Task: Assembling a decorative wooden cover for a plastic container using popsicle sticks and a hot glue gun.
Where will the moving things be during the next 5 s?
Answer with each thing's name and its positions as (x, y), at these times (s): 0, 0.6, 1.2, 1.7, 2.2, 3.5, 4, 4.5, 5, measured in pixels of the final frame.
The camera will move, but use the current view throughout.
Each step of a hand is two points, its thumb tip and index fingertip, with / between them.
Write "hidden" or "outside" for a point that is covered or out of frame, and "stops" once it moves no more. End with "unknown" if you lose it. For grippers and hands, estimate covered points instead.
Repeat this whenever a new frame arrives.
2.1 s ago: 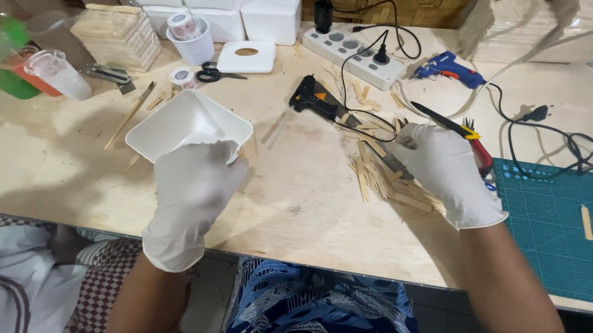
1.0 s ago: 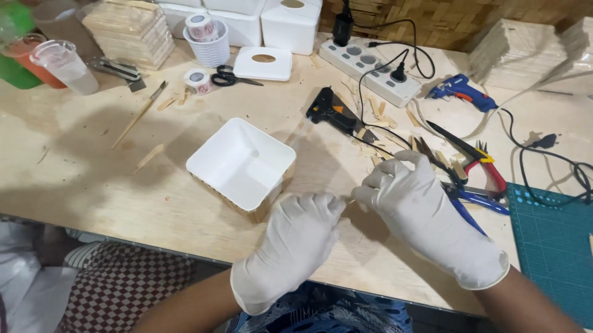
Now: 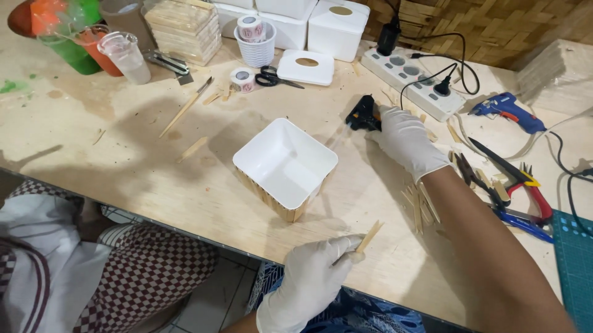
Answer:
black hot glue gun: (364, 114) (456, 82) (525, 182) (473, 193) (469, 191) (469, 191) (461, 195) (463, 167) (356, 123)
notched popsicle stick: (369, 238) (410, 241) (414, 155) (416, 163) (418, 166) (416, 167) (412, 168) (410, 168) (304, 170)
left hand: (360, 255)/(360, 243) (399, 254)/(399, 244) (413, 176)/(410, 167) (410, 187)/(410, 177) (406, 195)/(409, 179) (406, 195)/(411, 180) (411, 192)/(406, 179) (404, 198)/(397, 179) (307, 197)/(304, 186)
right hand: (370, 135)/(380, 111) (438, 112)/(447, 88) (492, 188)/(483, 191) (454, 203)/(472, 175) (452, 201)/(470, 175) (443, 199)/(463, 171) (431, 202)/(449, 203) (443, 190)/(453, 179) (377, 131)/(370, 112)

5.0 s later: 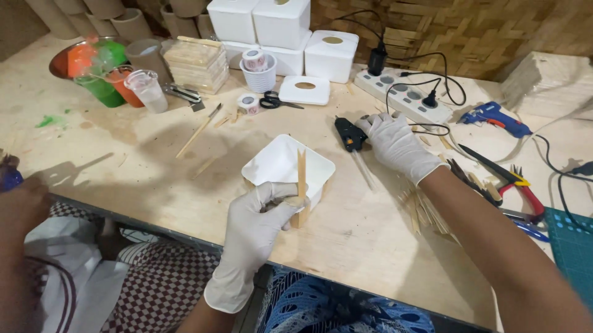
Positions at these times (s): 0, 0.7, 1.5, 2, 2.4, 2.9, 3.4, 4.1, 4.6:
white plastic container clad in sticks: (287, 169) (287, 169) (287, 169) (287, 169) (287, 169) (284, 173) (327, 198) (331, 208) (332, 208)
black hot glue gun: (351, 135) (365, 137) stops
notched popsicle stick: (302, 174) (301, 186) (321, 203) (368, 241) (357, 238) (363, 220) (369, 246) (347, 235) (347, 242)
left hand: (305, 197)/(303, 188) (313, 207)/(307, 202) (326, 215)/(319, 210) (362, 253)/(362, 238) (335, 230)/(339, 226) (307, 222)/(294, 210) (333, 243)/(323, 243) (344, 257)/(345, 236) (332, 242)/(336, 234)
right hand: (371, 141)/(363, 125) (385, 161)/(385, 154) (378, 158)/(378, 149) (369, 249)/(360, 252) (367, 242)/(373, 261) (376, 229)/(380, 244) (396, 244)/(395, 243) (371, 240)/(374, 239) (364, 244)/(372, 249)

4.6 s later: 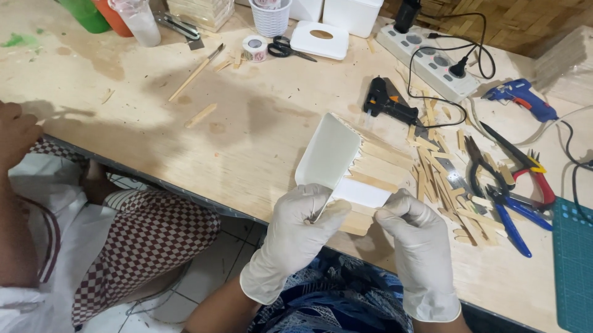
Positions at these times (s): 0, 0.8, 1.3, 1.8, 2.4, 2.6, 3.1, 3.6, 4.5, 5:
white plastic container clad in sticks: (350, 172) (348, 171) (354, 170) (376, 164) (332, 117) (321, 113) stops
black hot glue gun: (382, 100) (382, 100) (382, 100) (382, 100) (382, 100) (382, 100) (382, 100) (382, 100) (379, 99) (460, 60)
notched popsicle stick: hidden hidden hidden hidden hidden hidden (419, 196) (446, 141) (401, 145) (425, 146)
left hand: (346, 208)/(349, 200) (337, 208)/(342, 207) (346, 204)/(337, 211) (370, 207)/(350, 228) (344, 165)/(332, 171) (328, 164)/(320, 168) (345, 159)/(335, 109) (430, 188)/(417, 154) (395, 162)/(406, 163) (411, 163)/(418, 165)
right hand: (377, 213)/(385, 219) (367, 213)/(385, 205) (369, 209)/(385, 199) (375, 211)/(395, 178) (481, 192)/(479, 179) (454, 190)/(451, 180) (434, 189)/(424, 181) (448, 141)/(451, 143) (382, 117)/(400, 88) (457, 82)/(452, 66)

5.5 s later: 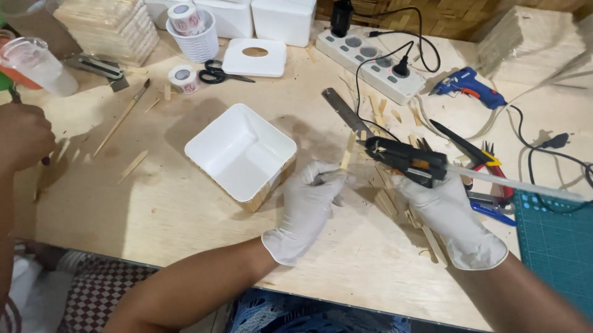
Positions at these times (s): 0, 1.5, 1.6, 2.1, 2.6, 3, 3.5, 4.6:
black hot glue gun: (410, 160) (399, 161) (400, 161) (399, 161) (395, 165) (389, 168) (346, 125) (318, 129)
notched popsicle stick: (348, 152) (347, 153) (347, 153) (347, 154) (345, 156) (347, 156) (236, 133) hidden
left hand: (344, 177)/(344, 171) (352, 178)/(346, 177) (352, 178)/(346, 177) (351, 180)/(345, 174) (349, 179)/(343, 175) (345, 179)/(343, 174) (252, 166)/(245, 157) (294, 209)/(297, 186)
right hand: (423, 164)/(415, 145) (377, 180)/(389, 179) (377, 180)/(389, 179) (379, 179)/(392, 180) (377, 186)/(392, 186) (379, 180)/(393, 175) (357, 144)/(362, 122) (378, 237)/(369, 249)

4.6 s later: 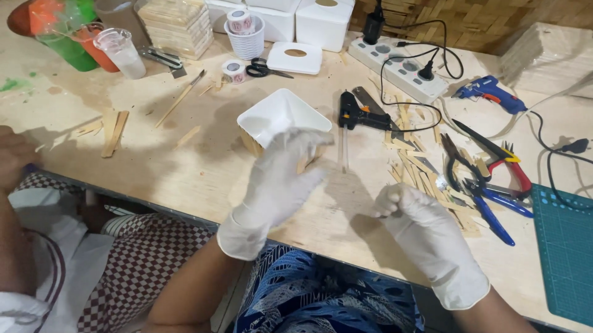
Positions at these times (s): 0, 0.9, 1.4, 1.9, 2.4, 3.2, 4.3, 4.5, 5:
white plastic container clad in sticks: (284, 125) (325, 159) (328, 166) (329, 168) (332, 173) (333, 173) (281, 114) (283, 113) (288, 125)
left hand: (330, 167)/(333, 150) (327, 197)/(332, 171) (332, 202)/(335, 178) (328, 193)/(297, 214) (328, 195)/(292, 214) (329, 192)/(295, 212) (321, 135)/(313, 128) (325, 135)/(314, 130) (315, 104)/(307, 94)
right hand: (403, 193)/(394, 205) (368, 201)/(364, 202) (361, 197)/(361, 202) (357, 200)/(363, 213) (358, 202)/(369, 207) (354, 200)/(368, 214) (447, 164)/(446, 159) (431, 166)/(429, 160) (416, 188)/(415, 182)

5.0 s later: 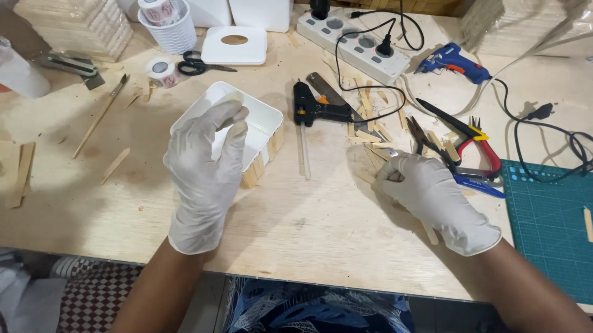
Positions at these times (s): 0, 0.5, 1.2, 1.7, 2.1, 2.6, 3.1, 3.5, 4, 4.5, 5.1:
black hot glue gun: (309, 105) (309, 105) (308, 103) (390, 81) (371, 153) (358, 166) (357, 167) (357, 167) (356, 168) (356, 169) (351, 172)
notched popsicle stick: (368, 177) (298, 216) (283, 209) (304, 179) stops
left hand: (248, 121)/(236, 109) (315, 228)/(320, 211) (285, 223)/(292, 216) (298, 205)/(304, 203) (299, 206)/(301, 196) (304, 205)/(302, 195) (306, 207)/(303, 198) stops
right hand: (383, 188)/(381, 180) (320, 228)/(316, 230) (333, 114)/(321, 96) (402, 120)/(399, 109) (373, 172)/(369, 163) (360, 186)/(355, 178) (358, 186)/(353, 175) (356, 186)/(351, 179) (356, 187)/(351, 176) (355, 187)/(352, 178) (338, 187)/(351, 186)

